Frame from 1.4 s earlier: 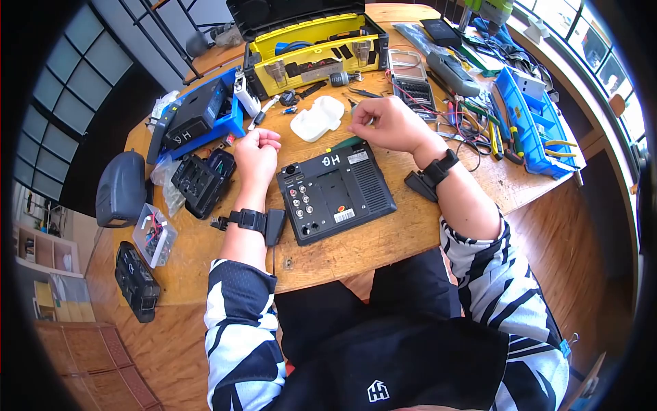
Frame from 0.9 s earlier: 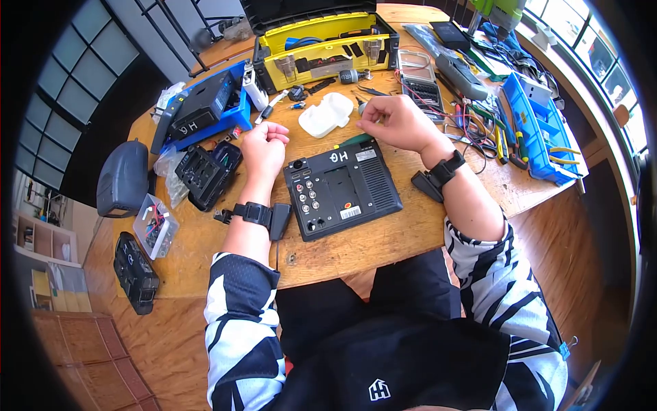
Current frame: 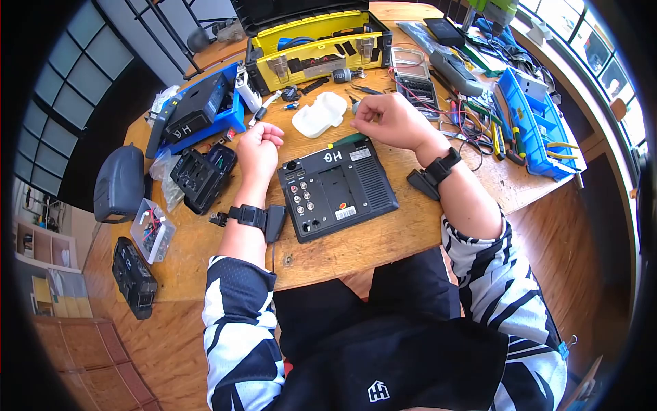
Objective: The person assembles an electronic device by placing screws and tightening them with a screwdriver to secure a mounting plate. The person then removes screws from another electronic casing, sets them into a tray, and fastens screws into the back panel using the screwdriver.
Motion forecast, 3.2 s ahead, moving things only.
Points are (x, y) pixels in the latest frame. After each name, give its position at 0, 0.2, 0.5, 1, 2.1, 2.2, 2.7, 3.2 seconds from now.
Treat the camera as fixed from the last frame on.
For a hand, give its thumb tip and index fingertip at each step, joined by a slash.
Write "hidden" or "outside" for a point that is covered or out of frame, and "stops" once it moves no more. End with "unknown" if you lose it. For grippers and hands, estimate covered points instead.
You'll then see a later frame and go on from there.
right hand: (356, 124)/(361, 122) (355, 123)/(362, 121) (354, 124)/(361, 121) (354, 125)/(361, 121) (364, 112)/(370, 72) (489, 111)/(456, 45) (590, 150)/(502, 51) unknown

